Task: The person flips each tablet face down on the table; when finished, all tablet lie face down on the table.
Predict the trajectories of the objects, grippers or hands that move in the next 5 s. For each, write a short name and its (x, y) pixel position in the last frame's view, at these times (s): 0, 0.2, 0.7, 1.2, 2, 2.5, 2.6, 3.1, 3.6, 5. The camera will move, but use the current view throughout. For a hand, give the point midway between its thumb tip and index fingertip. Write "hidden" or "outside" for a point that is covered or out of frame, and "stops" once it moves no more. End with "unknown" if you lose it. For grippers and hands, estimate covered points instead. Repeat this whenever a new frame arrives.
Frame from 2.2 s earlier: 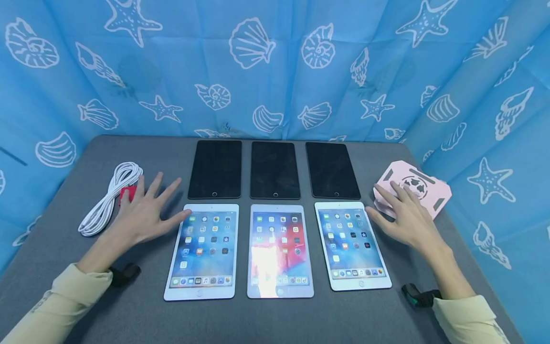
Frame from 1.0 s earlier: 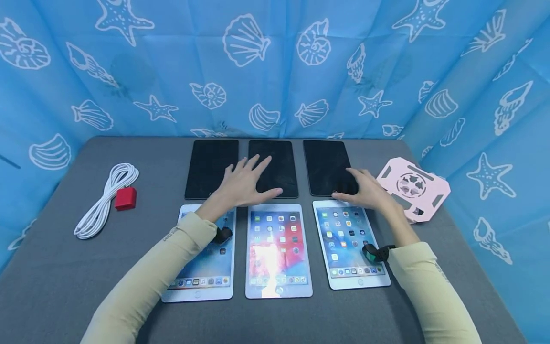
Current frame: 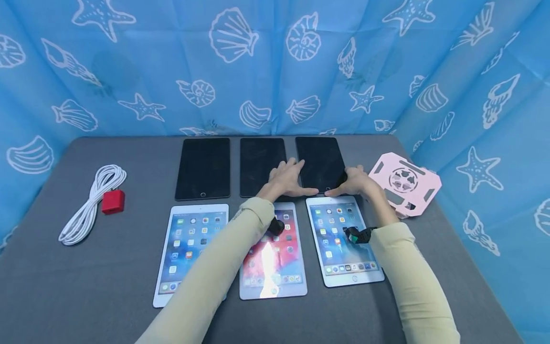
black tablet with gray back: (321, 164) (321, 164) (322, 164) (322, 160) (322, 156) (323, 150) (324, 150) (320, 149) (308, 148) (305, 157)
left hand: (315, 175) (315, 176) (313, 177) (313, 177) (312, 175) (319, 175) (322, 175) (316, 152) (316, 143) (298, 162)
right hand: (342, 181) (342, 182) (342, 179) (342, 173) (338, 164) (340, 157) (340, 156) (333, 155) (318, 163) (321, 176)

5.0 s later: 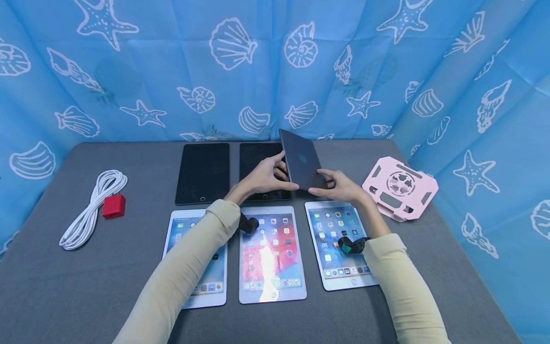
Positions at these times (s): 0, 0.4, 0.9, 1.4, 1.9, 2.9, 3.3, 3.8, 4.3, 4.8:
black tablet with gray back: (303, 161) (310, 164) (315, 167) stops
left hand: (296, 166) (301, 172) (306, 176) (306, 177) (306, 179) (301, 179) (276, 172) (246, 174) (250, 180) (250, 183)
right hand: (319, 179) (328, 181) (335, 182) (336, 182) (337, 181) (319, 172) (302, 169) (286, 174) (285, 183) (287, 186)

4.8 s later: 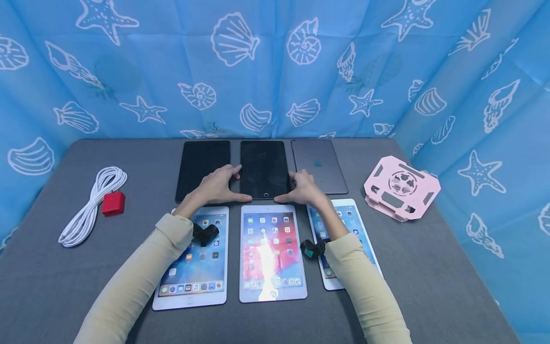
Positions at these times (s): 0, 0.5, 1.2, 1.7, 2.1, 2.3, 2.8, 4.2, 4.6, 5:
black tablet with gray back: (264, 170) (264, 169) (265, 167) (265, 162) (268, 159) (272, 157) (276, 153) (272, 151) (267, 152) (265, 154)
left hand: (251, 182) (251, 182) (251, 182) (254, 180) (260, 179) (265, 178) (274, 178) (279, 147) (273, 149) (268, 150)
right hand: (288, 184) (289, 184) (289, 181) (285, 171) (288, 165) (291, 162) (290, 157) (280, 169) (278, 182) (279, 185)

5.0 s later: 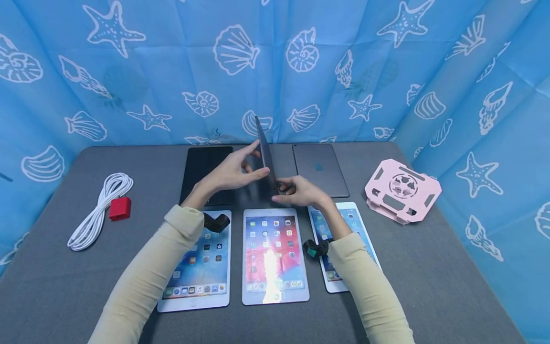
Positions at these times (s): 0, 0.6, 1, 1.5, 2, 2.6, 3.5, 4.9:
black tablet with gray back: (266, 158) (261, 159) (258, 163) (259, 167) (263, 170) stops
left hand: (269, 154) (258, 162) (250, 169) (247, 177) (251, 181) (253, 183) (256, 184) (210, 188)
right hand: (280, 188) (279, 188) (280, 188) (283, 188) (288, 188) (289, 189) (291, 189) (244, 185)

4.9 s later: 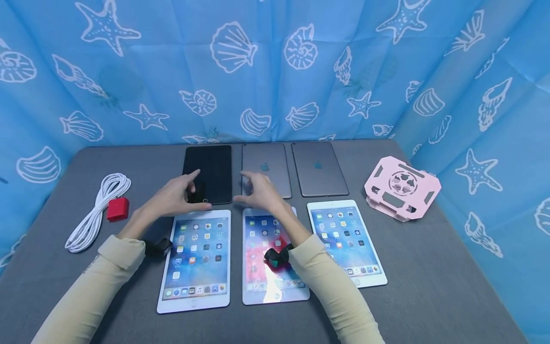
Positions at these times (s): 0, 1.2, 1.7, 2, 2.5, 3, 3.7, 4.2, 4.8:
black tablet with gray back: (206, 175) (206, 174) (207, 174) (207, 170) (213, 164) (221, 158) (224, 154) (217, 155) (208, 157)
left hand: (209, 188) (194, 189) (195, 187) (196, 185) (206, 184) (217, 181) (226, 181) (217, 161) (204, 158)
right hand: (243, 185) (232, 192) (233, 189) (229, 186) (231, 174) (233, 167) (229, 164) (218, 170) (218, 185)

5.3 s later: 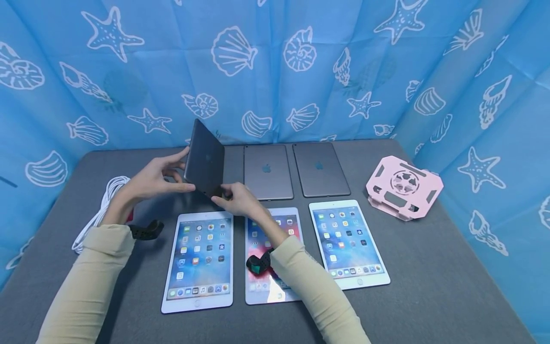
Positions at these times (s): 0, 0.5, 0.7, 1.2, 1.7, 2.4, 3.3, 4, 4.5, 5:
black tablet with gray back: (205, 161) (204, 163) (205, 166) (207, 169) (208, 171) stops
left hand: (197, 167) (191, 171) (191, 175) (190, 183) (193, 186) (195, 186) (196, 188) (236, 186) (278, 204) (312, 217)
right hand: (221, 192) (224, 191) (226, 191) (229, 191) (232, 191) (233, 192) (232, 193) (269, 203) (324, 217) (362, 229)

